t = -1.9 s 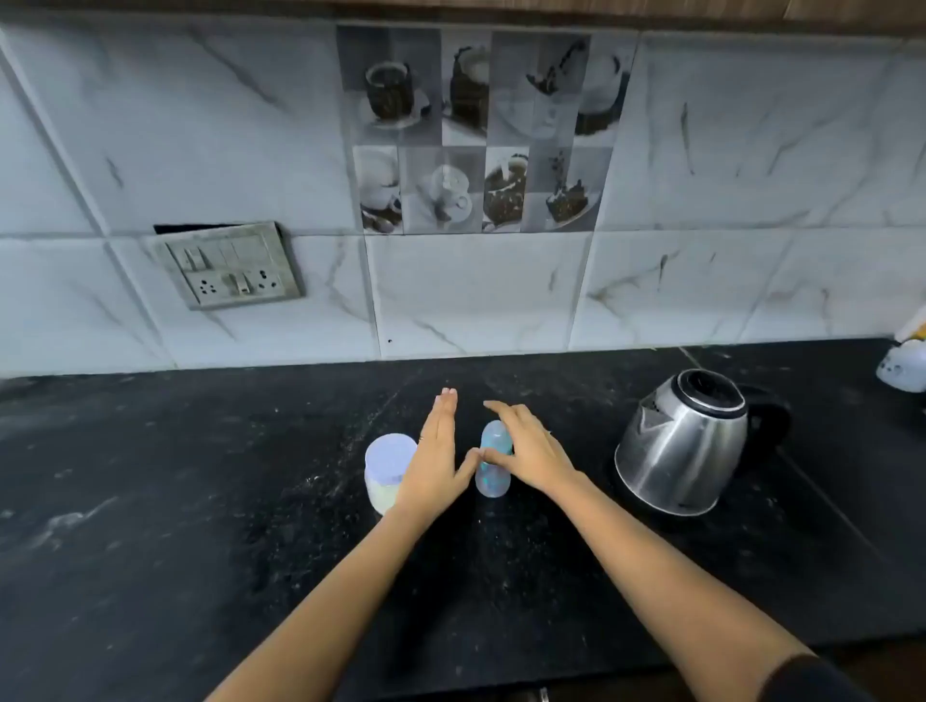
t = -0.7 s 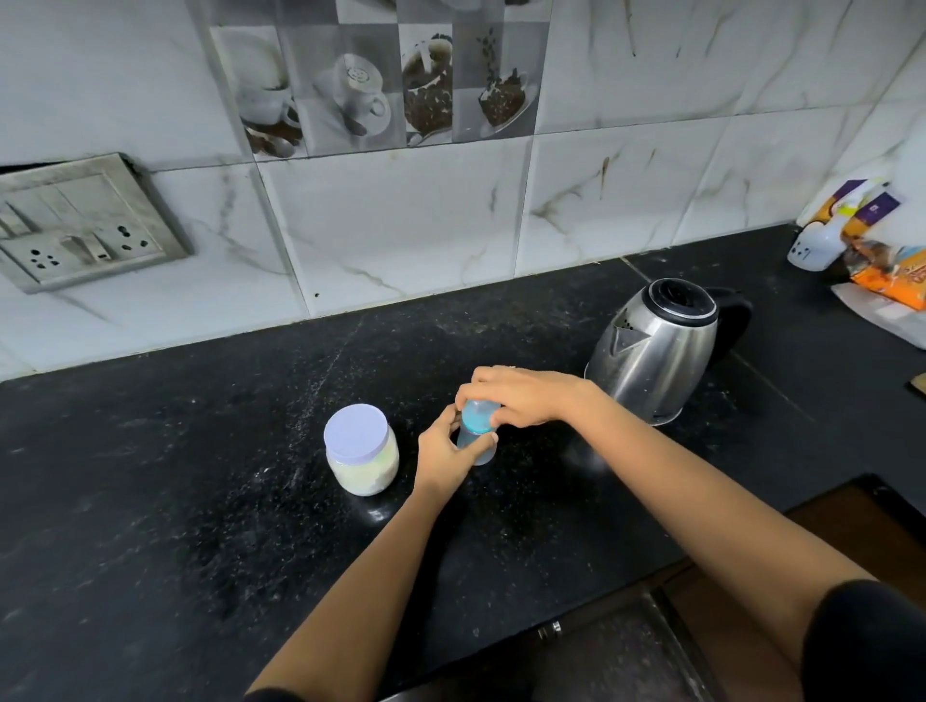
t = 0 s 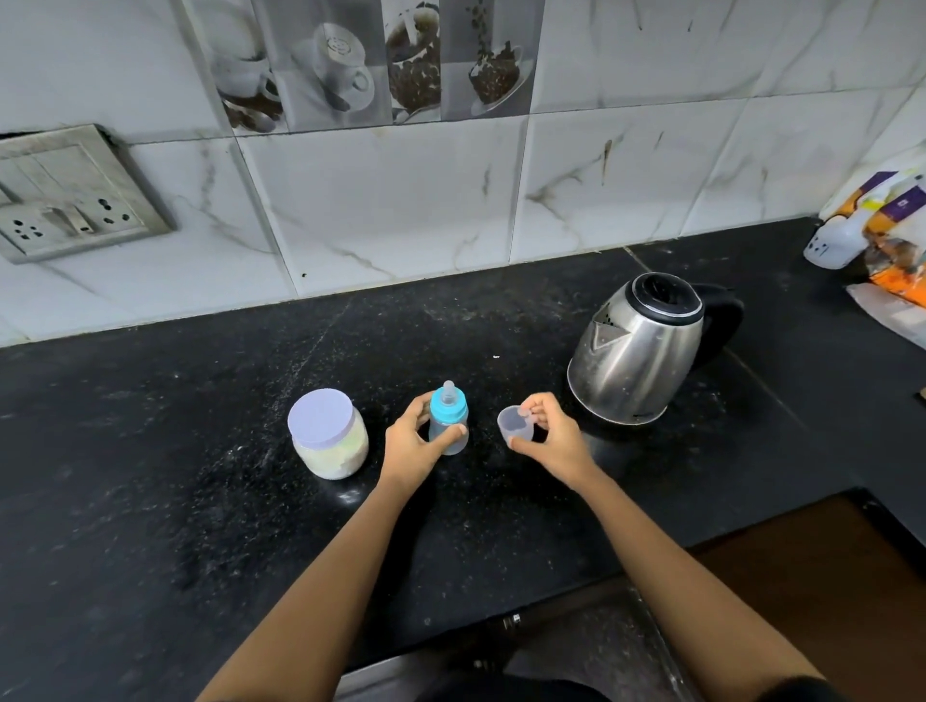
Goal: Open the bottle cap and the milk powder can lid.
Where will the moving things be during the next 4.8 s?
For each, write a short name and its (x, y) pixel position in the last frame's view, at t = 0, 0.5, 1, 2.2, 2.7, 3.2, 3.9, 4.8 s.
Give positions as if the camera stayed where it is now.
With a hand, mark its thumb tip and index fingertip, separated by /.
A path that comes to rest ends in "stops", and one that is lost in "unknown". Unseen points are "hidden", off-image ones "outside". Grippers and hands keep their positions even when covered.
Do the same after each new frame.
clear baby bottle body: (449, 434) (454, 432) (459, 433) (461, 433) (458, 430) (453, 416) (435, 419) (435, 419)
blue bottle ring with nipple: (449, 404) (449, 404) (459, 399) (462, 401) (463, 388) (531, 395) (520, 422) (477, 424)
left hand: (463, 431)/(443, 396) (470, 434)/(446, 395) (470, 434)/(451, 397) (473, 436)/(446, 396) (469, 438)/(447, 400) (471, 435)/(428, 384) (401, 452)/(334, 420) (353, 452)/(304, 406)
right hand: (511, 449)/(523, 418) (455, 424)/(470, 374) (442, 424)/(446, 395) (463, 420)/(444, 368) (453, 419)/(435, 378) (527, 418)/(499, 376) (503, 428)/(482, 387) (303, 445)/(320, 404)

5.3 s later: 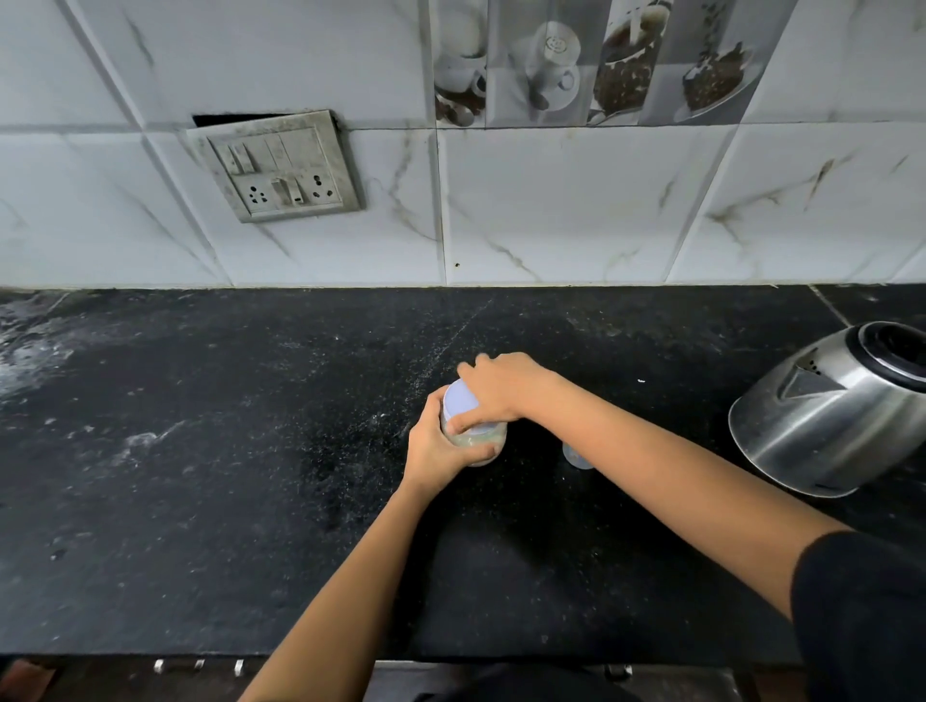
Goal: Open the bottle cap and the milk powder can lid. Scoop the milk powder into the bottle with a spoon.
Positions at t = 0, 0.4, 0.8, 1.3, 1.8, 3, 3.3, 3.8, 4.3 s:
lavender jar lid: (464, 401) (472, 415) (501, 349) (509, 390) hidden (511, 389) stops
right hand: (451, 429)/(466, 373) (499, 418)/(446, 417) (502, 383)/(480, 322) (524, 417)/(525, 364) (487, 410)/(479, 414) (500, 402)/(491, 406) (494, 416)/(484, 416) (482, 400)/(478, 405) (490, 406)/(483, 397)

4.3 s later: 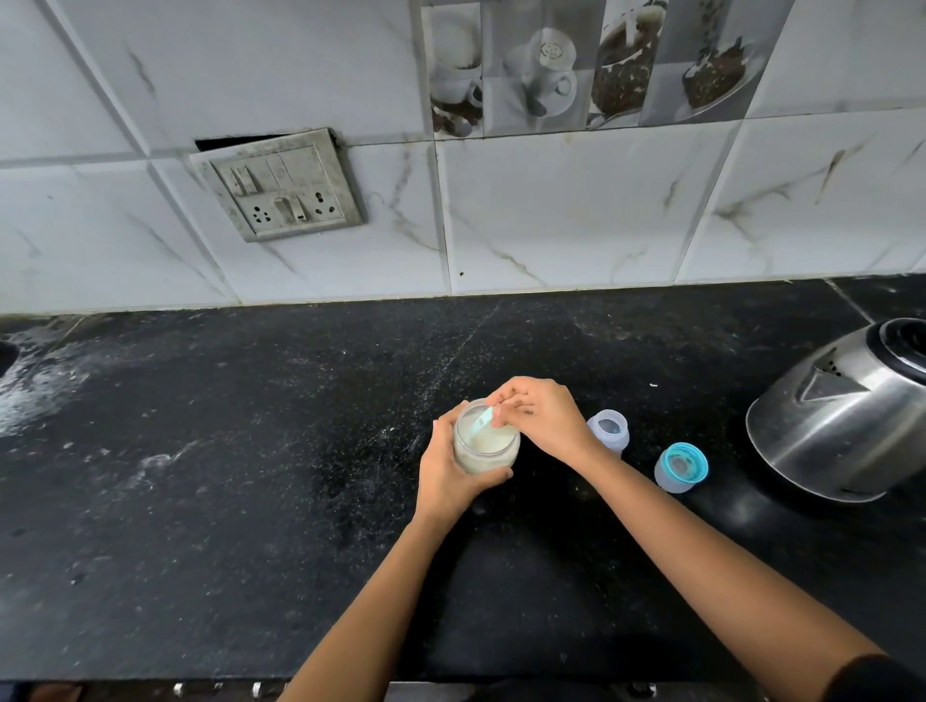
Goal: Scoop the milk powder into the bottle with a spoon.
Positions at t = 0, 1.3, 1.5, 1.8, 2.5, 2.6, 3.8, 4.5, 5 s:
small mint green scoop: (482, 421) (496, 416) (501, 412) (503, 409) (540, 382) (563, 375) (627, 424) (627, 431) (636, 398)
left hand: (513, 476)/(474, 408) (518, 472)/(475, 409) (519, 471)/(475, 409) (516, 471)/(477, 411) (535, 451)/(456, 382) (546, 443)/(469, 369) (628, 462)/(605, 430) (635, 468)/(619, 425) (638, 468)/(605, 413)
right hand: (498, 418)/(491, 410) (521, 416)/(516, 404) (533, 418)/(532, 402) (536, 416)/(534, 401) (580, 391)/(576, 378) (611, 382)/(604, 369) (656, 424)/(632, 404) (666, 425)/(653, 426) (695, 388)/(685, 384)

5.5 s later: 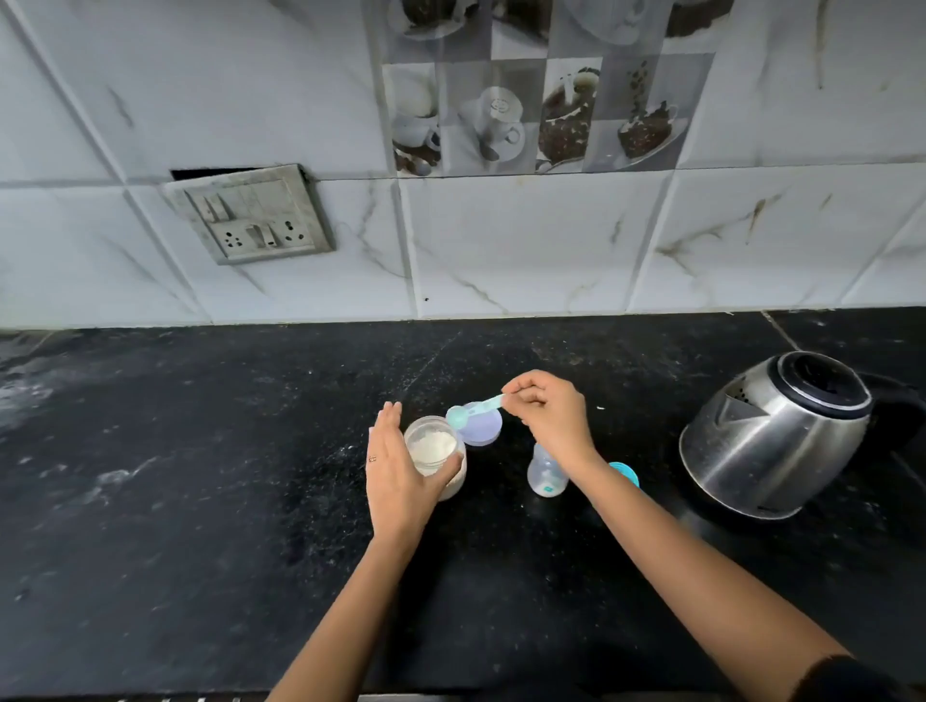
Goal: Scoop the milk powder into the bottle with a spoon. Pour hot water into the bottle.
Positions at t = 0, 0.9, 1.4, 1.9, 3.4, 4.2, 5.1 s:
clear baby bottle body: (547, 470) (547, 470) (547, 470) (551, 461) (575, 428) (557, 436) (557, 441)
small mint green scoop: (475, 410) (460, 443) (452, 461) stops
steel electric kettle: (777, 436) (777, 436) (777, 436) (776, 434) (699, 410) (690, 413) (691, 413)
left hand: (457, 454)/(394, 405) (523, 461)/(470, 396) (577, 485)/(514, 440) (578, 476)/(549, 448) (602, 452)/(584, 412) (583, 459)/(563, 422) (583, 463)/(563, 426)
right hand: (507, 402)/(506, 395) (573, 394)/(567, 391) (890, 397)/(887, 386) (910, 387)/(888, 402) (743, 327)/(749, 345) (721, 333)/(737, 347) (720, 335)/(735, 349)

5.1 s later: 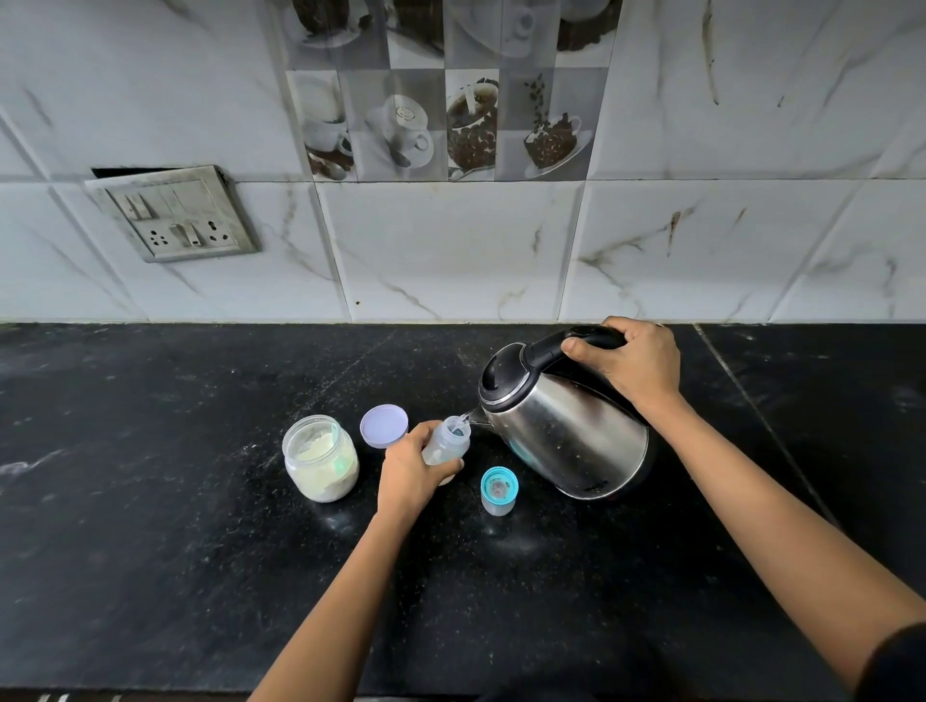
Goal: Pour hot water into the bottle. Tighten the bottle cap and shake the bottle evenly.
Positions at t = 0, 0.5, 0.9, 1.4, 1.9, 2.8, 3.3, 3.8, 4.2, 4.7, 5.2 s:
clear baby bottle body: (446, 444) (449, 444) (461, 438) (483, 431) (476, 431) (426, 468) (422, 467) (422, 467) (419, 477) stops
blue bottle ring with nipple: (499, 485) (499, 485) (499, 485) (499, 485) (499, 485) (499, 485) (499, 486) (512, 425) (425, 446) stops
steel electric kettle: (566, 418) (567, 418) (576, 417) (595, 419) (629, 436) (638, 437) stops
left hand: (462, 466)/(447, 428) (468, 465)/(451, 428) (478, 459)/(461, 422) (500, 451)/(486, 413) (494, 447)/(469, 412) (442, 483)/(423, 450) (438, 486)/(419, 445) (430, 485)/(416, 442) stops
right hand: (566, 338)/(599, 354) (569, 337)/(603, 355) (587, 335)/(610, 352) (635, 340)/(650, 368) (729, 392)/(724, 409) (500, 509)/(480, 455) (499, 510)/(490, 476) (491, 446)/(506, 413) (418, 469)/(415, 431) (410, 474)/(423, 434) (421, 477)/(421, 430)

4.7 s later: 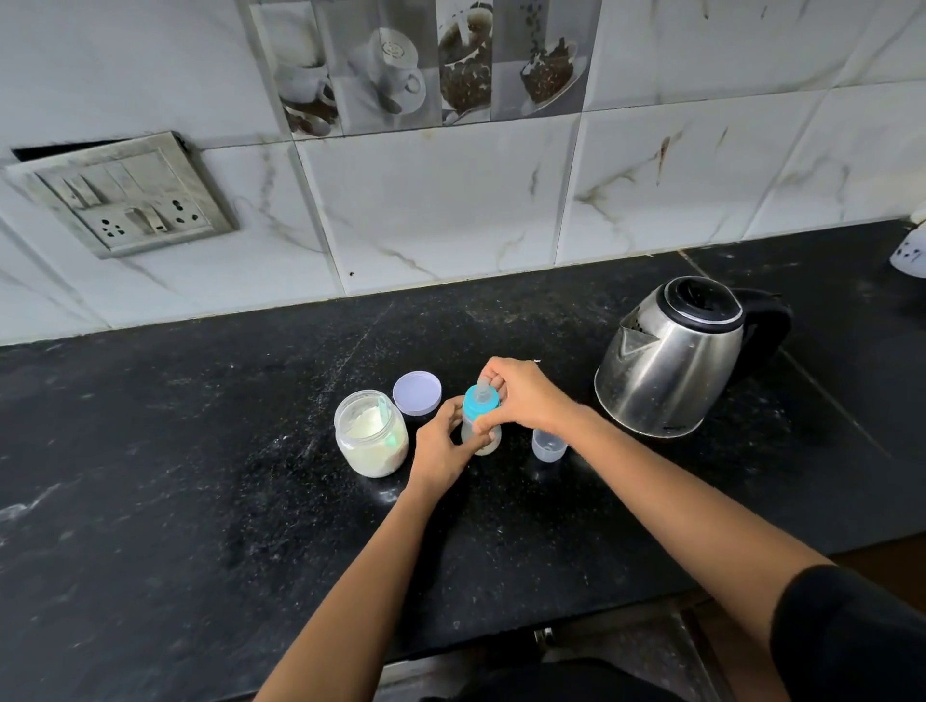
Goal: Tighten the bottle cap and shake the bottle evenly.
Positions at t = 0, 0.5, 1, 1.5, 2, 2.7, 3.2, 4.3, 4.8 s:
clear baby bottle body: (482, 433) (480, 432) (480, 432) (480, 433) (478, 435) (481, 431) (480, 432) (481, 434) (512, 405)
clear bottle cap: (548, 444) (548, 444) (548, 444) (548, 444) (548, 444) (535, 404) (482, 382) (478, 393) (529, 340)
blue bottle ring with nipple: (482, 401) (482, 402) (481, 404) (480, 402) (481, 399) (481, 404) (481, 404) (479, 407) (529, 354)
left hand: (494, 436)/(476, 401) (492, 436)/(475, 402) (493, 437)/(480, 403) (496, 436)/(481, 403) (495, 435)/(480, 406) (492, 441)/(474, 406) (492, 441)/(473, 407) (474, 459)/(449, 419) (469, 497)/(450, 470)
right hand: (476, 430)/(479, 389) (487, 431)/(473, 386) (485, 424)/(471, 392) (483, 428)/(466, 391) (459, 409)/(480, 389) (526, 407)/(535, 395) (477, 398)/(466, 356) (475, 442)/(470, 374) (518, 364)/(537, 319)

